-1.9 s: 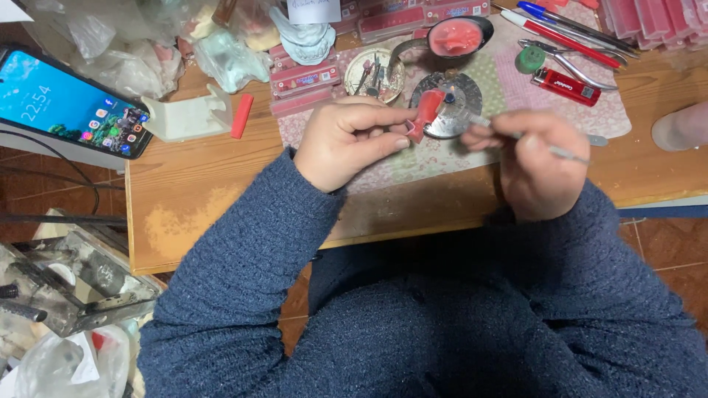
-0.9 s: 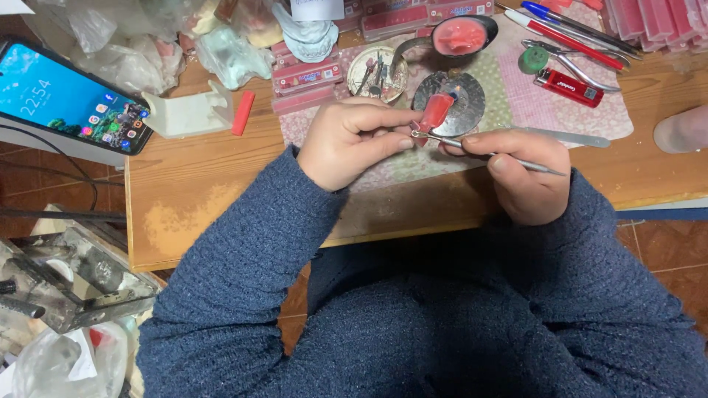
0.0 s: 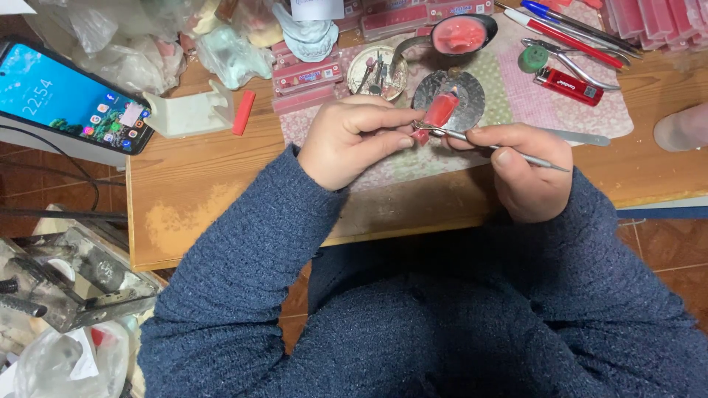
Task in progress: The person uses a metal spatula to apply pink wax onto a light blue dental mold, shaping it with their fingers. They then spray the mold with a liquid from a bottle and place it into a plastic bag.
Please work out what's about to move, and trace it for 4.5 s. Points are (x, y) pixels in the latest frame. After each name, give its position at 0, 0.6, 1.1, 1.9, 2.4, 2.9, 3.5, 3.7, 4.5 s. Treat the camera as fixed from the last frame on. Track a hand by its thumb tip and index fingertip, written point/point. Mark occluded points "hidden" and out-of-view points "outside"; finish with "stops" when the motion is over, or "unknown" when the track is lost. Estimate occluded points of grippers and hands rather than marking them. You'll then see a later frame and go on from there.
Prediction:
metal wax spatula: (493, 147) (498, 149) (490, 159) (489, 157) (496, 155) (494, 150) (489, 165) (482, 167) (557, 63)
right hand: (499, 153)/(472, 142) (503, 155)/(477, 143) (497, 160)/(475, 147) (490, 164)/(471, 149) (496, 160)/(477, 147) (497, 153)/(476, 139) (491, 165)/(472, 152) (485, 168)/(469, 152) (544, 63)/(530, 54)

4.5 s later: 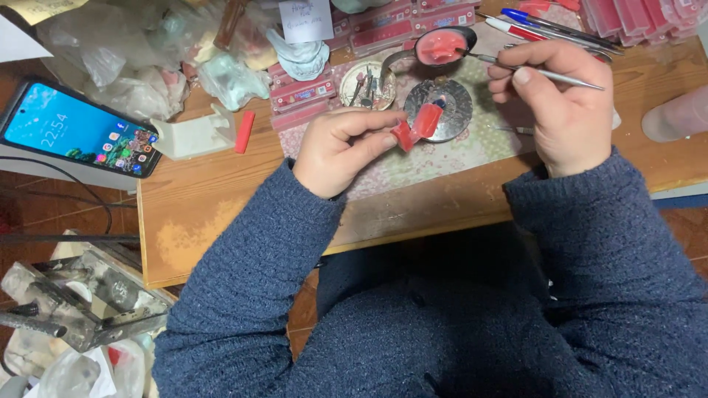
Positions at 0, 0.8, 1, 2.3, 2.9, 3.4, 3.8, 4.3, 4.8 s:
metal wax spatula: (530, 70) (471, 147) (480, 144) (507, 107) (504, 113) (505, 113) (504, 114) (486, 124) (459, 133)
pink wax denture rim: (416, 127) (415, 162) (416, 146) (392, 121) (397, 128) (390, 124) (393, 127) (408, 159) (408, 167)
left hand: (391, 141)/(402, 115) (392, 150)/(413, 136) (391, 159)/(412, 136) (385, 129)/(384, 110) (375, 126)/(380, 112) (366, 122)/(371, 108) (369, 125)/(376, 110) (387, 151)/(405, 146) (393, 155)/(409, 150)
right hand: (517, 71)/(504, 63) (442, 172)/(458, 158) (435, 172)/(459, 160) (499, 104)/(484, 89) (501, 101)/(480, 103) (505, 100)/(485, 103) (504, 101)/(485, 102) (466, 141)/(474, 128) (438, 155)/(458, 145)

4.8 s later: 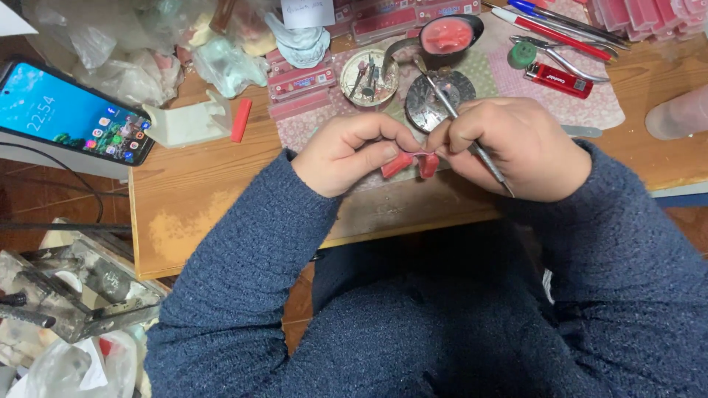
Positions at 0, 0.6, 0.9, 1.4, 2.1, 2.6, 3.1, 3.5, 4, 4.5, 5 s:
metal wax spatula: (465, 129) (470, 108) (519, 81) (514, 16) (507, 97) (518, 98) (516, 100) (511, 102) (515, 104) (523, 124) (507, 135)
pink wax denture rim: (410, 163) (412, 158) (411, 154) (402, 135) (398, 121) (401, 127) (401, 126) (397, 123) (397, 121) (407, 133) (411, 143)
left hand: (396, 150)/(412, 146) (394, 147)/(412, 144) (392, 146)/(408, 139) (382, 138)/(396, 124) (376, 129)/(384, 109) (378, 134)/(393, 113) (382, 131)/(400, 107) (375, 122)/(398, 109) (382, 135)/(390, 110) (390, 150)/(407, 111) (394, 158)/(413, 123)
right hand: (442, 151)/(464, 142) (444, 142)/(468, 125) (473, 99)/(499, 81) (482, 22)/(497, 24) (508, 91)/(488, 85) (526, 89)/(506, 86) (526, 87)/(500, 89) (525, 89)/(499, 92) (526, 92)/(504, 95) (531, 114)/(504, 119) (518, 131)/(489, 138)

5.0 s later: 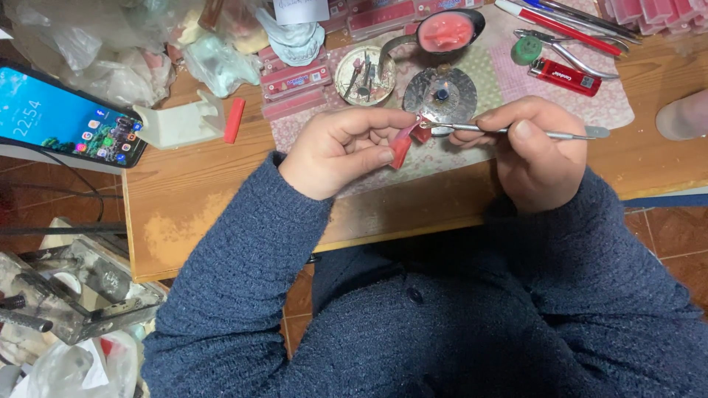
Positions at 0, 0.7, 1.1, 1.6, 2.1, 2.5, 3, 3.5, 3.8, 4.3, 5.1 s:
metal wax spatula: (509, 130) (507, 128) (506, 130) (505, 131) (508, 129) (509, 139) (515, 133) (510, 138) (510, 138) (568, 62) (581, 67)
pink wax denture rim: (409, 139) (409, 140) (409, 141) (409, 141) (411, 141) (410, 140) (411, 139) (410, 139) (410, 139) (415, 137) (365, 120)
left hand: (391, 156)/(410, 118) (392, 156)/(412, 120) (394, 155)/(413, 120) (394, 155)/(414, 120) (393, 155)/(414, 119) (393, 155)/(412, 118) (391, 152)/(411, 118) (391, 151)/(410, 118) (390, 150)/(411, 116) (393, 148)/(413, 115) (353, 146)/(350, 91)
right hand: (521, 126)/(490, 134) (522, 122)/(493, 129) (520, 126)/(491, 133) (520, 125)/(491, 132) (520, 123)/(494, 129) (517, 130)/(490, 135) (521, 132)/(494, 137) (514, 135)/(488, 139) (516, 135)/(489, 137) (568, 51)/(536, 51) (568, 95)/(557, 40)

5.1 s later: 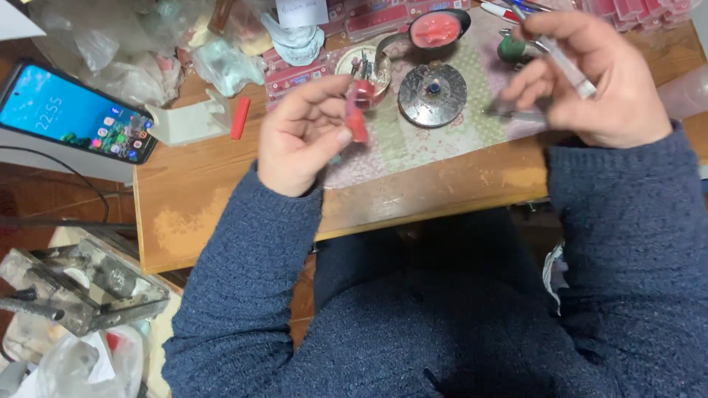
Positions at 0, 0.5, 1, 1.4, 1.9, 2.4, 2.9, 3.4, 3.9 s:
metal wax spatula: (556, 56) (496, 102) stops
pink wax denture rim: (357, 108) (253, 159) (236, 188) (243, 203) (313, 182) (324, 178) (320, 177) (326, 175) (327, 176)
light blue dental mold: hidden (312, 150) (311, 157) (325, 175) (325, 175) (326, 180) stops
left hand: (346, 134)/(343, 81) (264, 181)/(222, 133) (253, 208)/(212, 177) (262, 227)/(214, 175) (335, 196)/(290, 161) (351, 202)/(306, 160) (344, 195)/(289, 139) (338, 199)/(316, 142) (339, 202)/(315, 142)
right hand: (547, 84)/(534, 32) (486, 110)/(484, 103) (320, 189)/(328, 168) (352, 164)/(338, 150) (361, 164)/(346, 144) (360, 178)/(340, 165) (358, 180)/(333, 169) (341, 193)/(336, 179) (339, 196)/(335, 182)

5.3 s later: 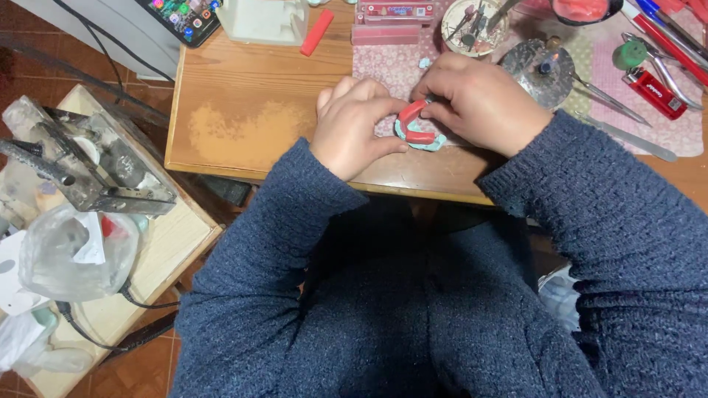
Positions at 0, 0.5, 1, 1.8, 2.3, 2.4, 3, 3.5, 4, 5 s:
pink wax denture rim: (414, 124) (413, 124) (416, 124) (425, 134) (439, 120) (427, 105) (407, 78) (415, 78) (415, 81) (409, 73)
light blue dental mold: (418, 130) (416, 131) (420, 131) (425, 136) (439, 122) (427, 103) (401, 77) (407, 76) (407, 78) (401, 71)
translucent bottle with brass nozzle: hidden hidden hidden outside outside outside (552, 158) (456, 142) (458, 149) (446, 149)
left hand: (405, 151)/(405, 110) (406, 152)/(404, 110) (407, 152)/(393, 119) (415, 163)/(420, 93) (438, 157)/(430, 82) (430, 141)/(415, 66) (412, 109)/(367, 43) (413, 111)/(379, 56) (414, 111)/(378, 62) (415, 109)/(366, 43)
right hand: (428, 112)/(421, 99) (427, 112)/(422, 97) (417, 122)/(410, 106) (458, 142)/(467, 100) (662, 162)/(685, 176) outside (508, 177)/(574, 135) (425, 173)/(467, 117) (427, 175)/(466, 124) (410, 168)/(463, 126)

